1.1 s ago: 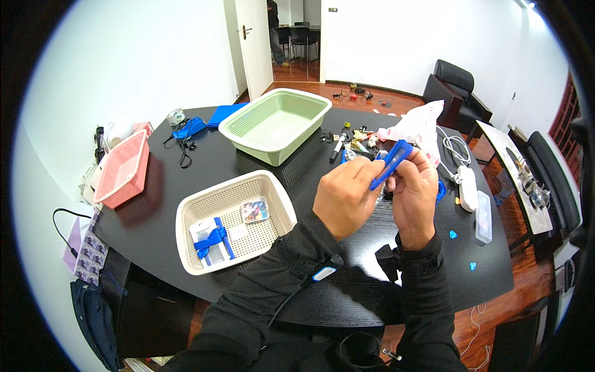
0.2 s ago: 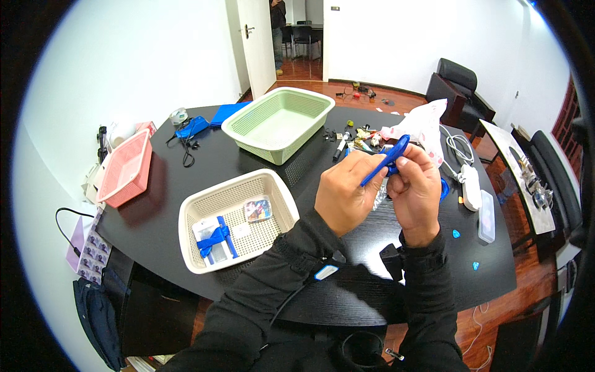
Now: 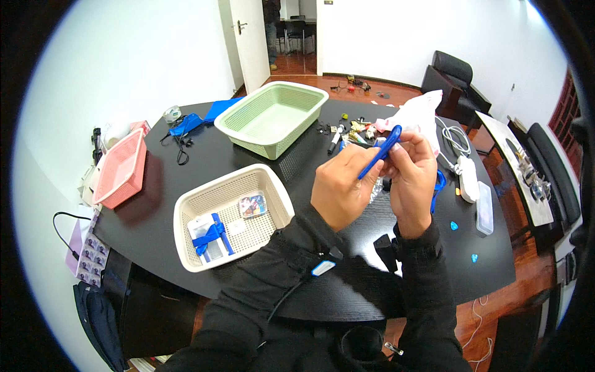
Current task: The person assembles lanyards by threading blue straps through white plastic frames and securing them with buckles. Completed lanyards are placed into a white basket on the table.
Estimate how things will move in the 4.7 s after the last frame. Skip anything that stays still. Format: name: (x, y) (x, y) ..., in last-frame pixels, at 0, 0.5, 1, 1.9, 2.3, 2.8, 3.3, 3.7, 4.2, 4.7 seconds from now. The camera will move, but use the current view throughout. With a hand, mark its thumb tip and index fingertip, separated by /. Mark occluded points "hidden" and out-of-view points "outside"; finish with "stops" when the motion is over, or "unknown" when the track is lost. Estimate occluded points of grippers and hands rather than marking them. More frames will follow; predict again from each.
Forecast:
blue plastic badge holder: (381, 152) (382, 154) (385, 157) (393, 155) (397, 148) (391, 135) (388, 133) (399, 139) (313, 174) (197, 217)
left hand: (380, 163)/(378, 152) (373, 166)/(375, 156) (369, 175)/(375, 157) (380, 171)/(385, 155) (383, 167)/(381, 154) (381, 157)/(378, 147) (381, 156)/(378, 147) (395, 166)/(386, 162) (330, 194)/(335, 202) (190, 226)/(195, 217)
right hand: (396, 144)/(396, 138) (383, 147)/(381, 144) (383, 146)/(380, 143) (405, 144)/(400, 138) (412, 139)/(411, 131) (405, 131)/(408, 121) (401, 135)/(404, 123) (425, 127)/(424, 122) (353, 162)/(353, 158) (214, 205)/(212, 183)

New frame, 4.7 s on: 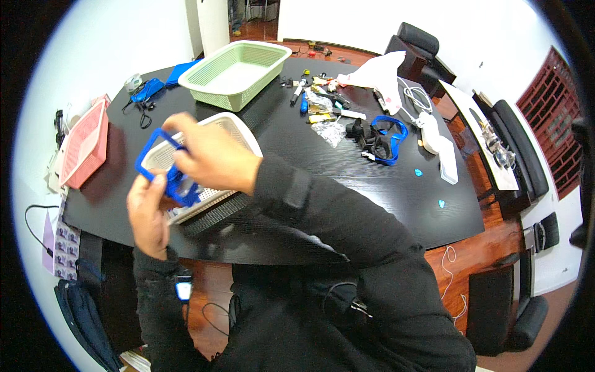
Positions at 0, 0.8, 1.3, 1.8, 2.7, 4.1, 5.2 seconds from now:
blue plastic badge holder: (165, 163) (168, 190) stops
blue lanyard strap with clip: (390, 137) (390, 137) (389, 128) (380, 130) (391, 157) (320, 229) (310, 233)
left hand: (157, 177)/(162, 169) (158, 205)/(144, 187) (264, 214)/(262, 194) (302, 191)/(297, 163) (348, 213)/(338, 232) (333, 234)/(360, 223) (319, 237)/(341, 225)
right hand: (182, 149)/(180, 128) (317, 139)/(319, 137) (377, 156)/(379, 153) (380, 132)/(380, 134) (468, 70)/(468, 61) (322, 168)/(303, 172) (332, 239)/(306, 214)

